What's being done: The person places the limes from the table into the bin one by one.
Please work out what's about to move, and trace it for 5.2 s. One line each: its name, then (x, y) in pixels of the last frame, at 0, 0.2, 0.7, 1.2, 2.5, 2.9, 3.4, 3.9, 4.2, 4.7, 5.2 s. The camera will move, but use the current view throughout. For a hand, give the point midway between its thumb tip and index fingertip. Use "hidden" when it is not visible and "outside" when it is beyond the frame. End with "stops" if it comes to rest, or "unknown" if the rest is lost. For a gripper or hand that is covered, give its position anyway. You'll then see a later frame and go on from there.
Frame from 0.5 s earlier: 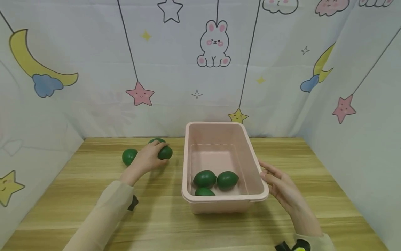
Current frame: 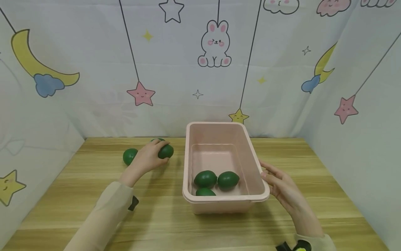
green lime: (165, 151) (166, 151) (167, 147) (167, 144) (175, 136) (181, 135) (186, 134) (192, 133) (196, 132) (203, 132) (212, 132)
left hand: (167, 150) (167, 149) (168, 146) (169, 142) (176, 135) (183, 134) (188, 133) (194, 132) (197, 132) (204, 132) (212, 132)

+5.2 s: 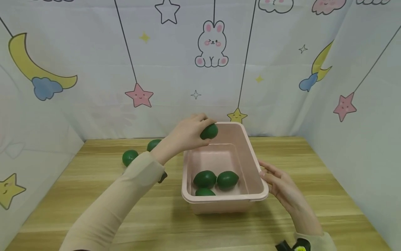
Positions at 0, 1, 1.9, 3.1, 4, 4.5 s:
green lime: (209, 132) (223, 134) (231, 139) (223, 153) stops
left hand: (210, 132) (224, 135) (230, 141) (233, 141) (233, 143) (227, 146)

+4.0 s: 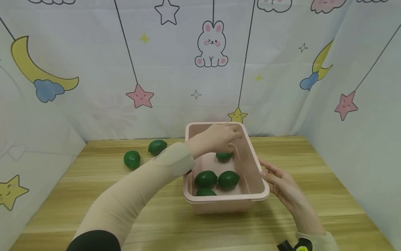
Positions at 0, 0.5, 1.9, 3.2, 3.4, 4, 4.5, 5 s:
left hand: (234, 143) (228, 145) (216, 143) (189, 142) (184, 142) (167, 145) (155, 147) (144, 145)

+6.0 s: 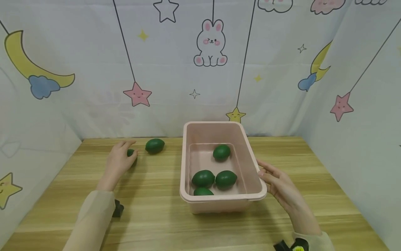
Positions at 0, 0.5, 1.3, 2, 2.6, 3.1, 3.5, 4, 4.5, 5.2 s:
green lime: (130, 155) (130, 155) (131, 155) (131, 156) (131, 156) (130, 157) (131, 158) (132, 159) (135, 156) (143, 150)
left hand: (134, 145) (135, 147) (135, 151) (135, 152) (135, 153) (134, 154) (134, 154) (135, 155) (139, 152) (146, 145)

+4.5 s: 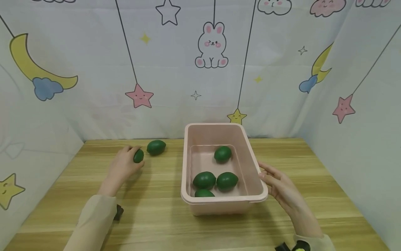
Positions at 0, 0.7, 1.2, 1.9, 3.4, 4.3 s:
green lime: (137, 156) (144, 150) (149, 148) (154, 146) (167, 141) (176, 140)
left hand: (140, 153) (147, 146) (152, 145) (159, 143) (171, 139) (180, 138)

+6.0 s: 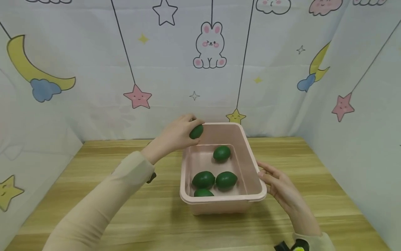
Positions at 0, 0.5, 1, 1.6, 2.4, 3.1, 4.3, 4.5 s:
green lime: (195, 131) (204, 134) (211, 137) (215, 144) (216, 148) (210, 169) stops
left hand: (199, 132) (205, 135) (212, 139) (215, 148) (217, 152) (218, 149) stops

